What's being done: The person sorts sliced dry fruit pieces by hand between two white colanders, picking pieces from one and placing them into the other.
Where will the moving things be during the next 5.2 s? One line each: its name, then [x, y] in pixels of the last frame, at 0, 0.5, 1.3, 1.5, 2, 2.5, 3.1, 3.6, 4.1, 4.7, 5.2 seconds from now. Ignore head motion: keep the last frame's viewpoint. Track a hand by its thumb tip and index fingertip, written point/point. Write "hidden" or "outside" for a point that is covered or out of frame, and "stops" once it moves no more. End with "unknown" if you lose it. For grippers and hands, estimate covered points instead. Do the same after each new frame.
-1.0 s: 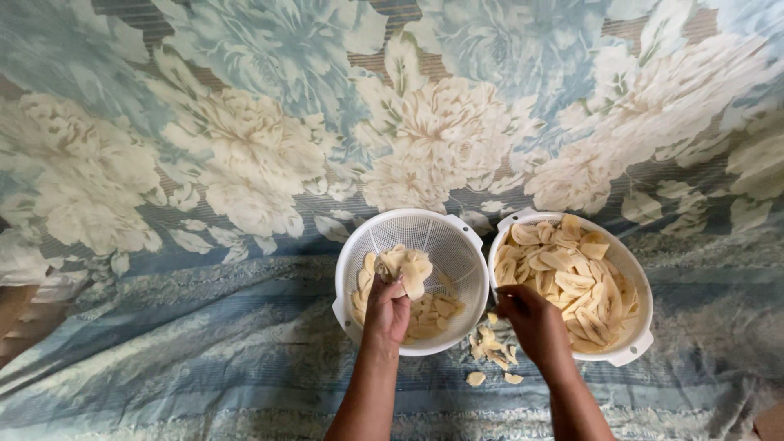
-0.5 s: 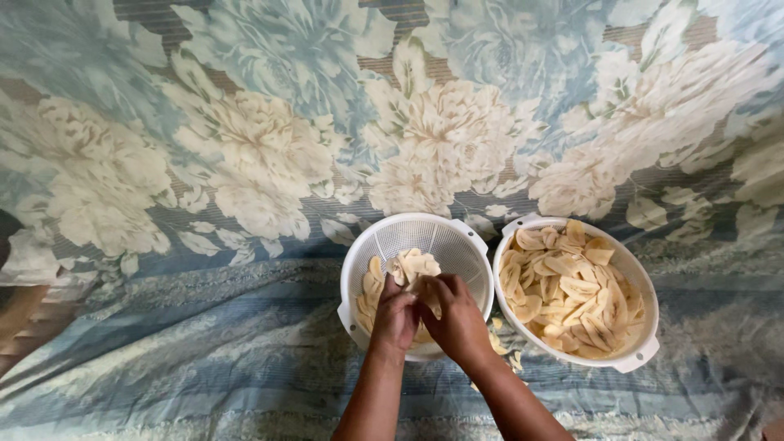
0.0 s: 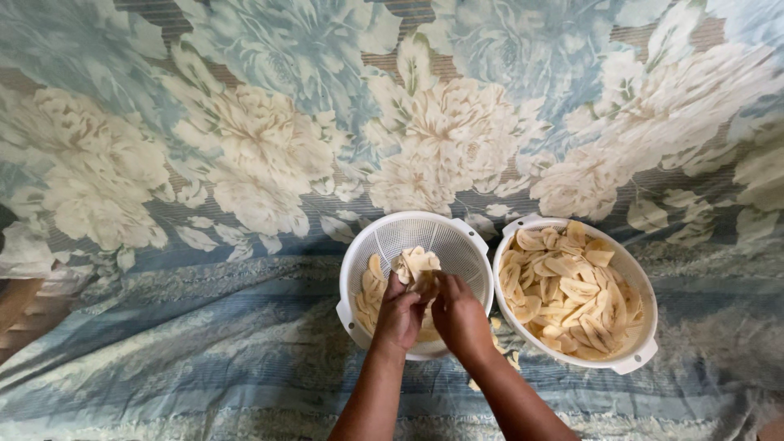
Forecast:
bunch of dried banana slices: [416, 266] [425, 273] [424, 275] [429, 283] [439, 291] [437, 288] [430, 280] [437, 280] stops
long oval banana slice: hidden hidden hidden hidden hidden hidden hidden [440, 302] [443, 310] [501, 270] [583, 263]
left hand: [421, 293]/[411, 254] [420, 287]/[415, 254] [432, 287]/[425, 265] [432, 288]/[428, 269] [437, 289]/[441, 274] [429, 285]/[432, 271] [435, 287]/[435, 273] [424, 287]/[427, 265] [428, 287]/[432, 265] [431, 289]/[432, 265] [425, 293]/[429, 262]
right hand: [439, 297]/[436, 274] [564, 258]/[555, 248] [443, 288]/[441, 272] [469, 278]/[465, 263] [464, 271]/[463, 261] [517, 258]/[517, 254] [448, 303]/[444, 283] [542, 268]/[545, 256] [450, 313]/[454, 297] [511, 272]/[503, 268] [594, 275]/[591, 259]

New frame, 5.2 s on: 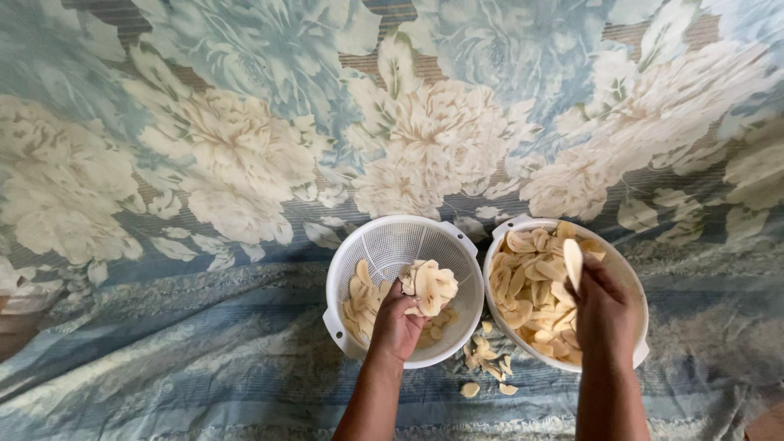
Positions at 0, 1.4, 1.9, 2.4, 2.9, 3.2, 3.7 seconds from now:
left hand: [416, 297]/[419, 265] [426, 300]/[426, 267] [433, 304]/[432, 267] [440, 309]/[437, 273] [428, 310]/[428, 265] [433, 299]/[428, 266] [432, 299]/[430, 264]
right hand: [584, 275]/[580, 260] [519, 272]/[516, 263] [466, 298]/[470, 282] [444, 308]/[450, 299] [486, 293]/[482, 283] [446, 317]/[441, 302] [528, 280]/[527, 274]

